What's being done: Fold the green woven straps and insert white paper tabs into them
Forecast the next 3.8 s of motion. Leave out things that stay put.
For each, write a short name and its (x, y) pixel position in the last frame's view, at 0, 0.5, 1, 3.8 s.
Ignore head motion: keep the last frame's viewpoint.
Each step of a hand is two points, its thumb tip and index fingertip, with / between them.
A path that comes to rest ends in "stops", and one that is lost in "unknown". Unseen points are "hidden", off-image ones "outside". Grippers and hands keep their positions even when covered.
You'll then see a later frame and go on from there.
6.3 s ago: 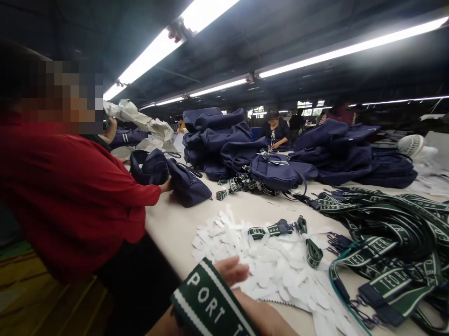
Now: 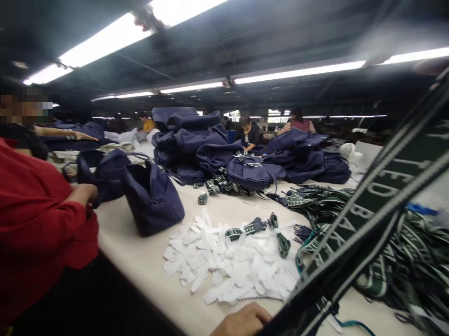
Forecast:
green woven strap with white lettering: (358, 224) (290, 247) (372, 238) (234, 244)

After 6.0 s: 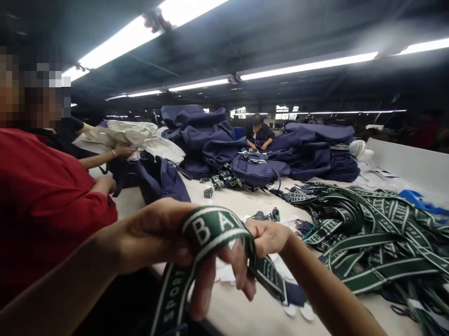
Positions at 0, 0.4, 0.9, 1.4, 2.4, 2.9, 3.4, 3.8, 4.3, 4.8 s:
green woven strap with white lettering: (214, 233) (217, 218) (216, 202) (215, 205) (207, 207) (230, 257) (204, 253) (223, 254) (228, 270) (234, 247)
left hand: (185, 242)/(204, 216) (196, 144)/(202, 121) (202, 152)/(217, 138) (216, 153)/(221, 148) (197, 157)/(202, 154) (202, 214)/(226, 201) (200, 236)/(202, 224) (221, 238)/(227, 244) (215, 245)/(232, 235) (236, 235)/(239, 232)
right hand: (258, 250)/(244, 288) (226, 235)/(218, 206) (239, 218)/(213, 212) (231, 216)/(201, 221) (213, 227)/(198, 231) (220, 240)/(213, 258) (221, 283)/(214, 285) (229, 236)/(225, 230) (224, 232)/(225, 239) (234, 204)/(234, 208)

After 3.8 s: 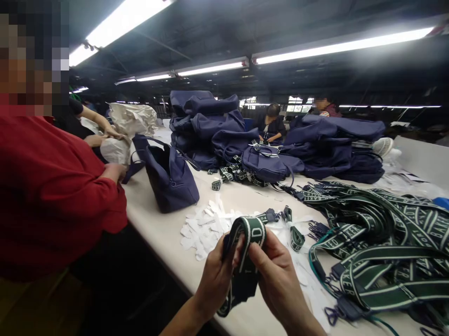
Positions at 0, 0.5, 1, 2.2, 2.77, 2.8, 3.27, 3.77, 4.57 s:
green woven strap with white lettering: (242, 261) (247, 281) (250, 250) (257, 334) (262, 322) (261, 324) (266, 294) (230, 279) (267, 266)
left hand: (239, 242)/(243, 247) (232, 249)/(248, 237) (254, 238)/(255, 233) (266, 331)/(270, 326) (272, 320)/(273, 331) (272, 324)/outside (270, 308)/(267, 318) (233, 284)/(234, 291) (262, 273)/(254, 247)
right hand: (251, 242)/(245, 234) (244, 236)/(244, 244) (251, 202)/(250, 206) (270, 298)/(261, 290) (271, 276)/(267, 271) (271, 279)/(265, 273) (273, 278)/(283, 283) (269, 235)/(273, 232) (261, 254)/(260, 260)

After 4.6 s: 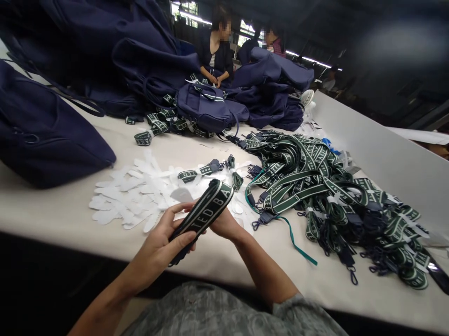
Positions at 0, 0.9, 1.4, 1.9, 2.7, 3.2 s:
green woven strap with white lettering: (200, 219) (185, 233) (198, 237) (192, 238) (197, 260) (199, 267)
white paper tab: (182, 196) (180, 230) (179, 250) (180, 236) (187, 254) (192, 252)
left hand: (193, 229)/(188, 204) (186, 234)/(188, 240) unknown
right hand: (194, 211)/(194, 215) (188, 234)/(191, 245) (190, 251)/(186, 242) unknown

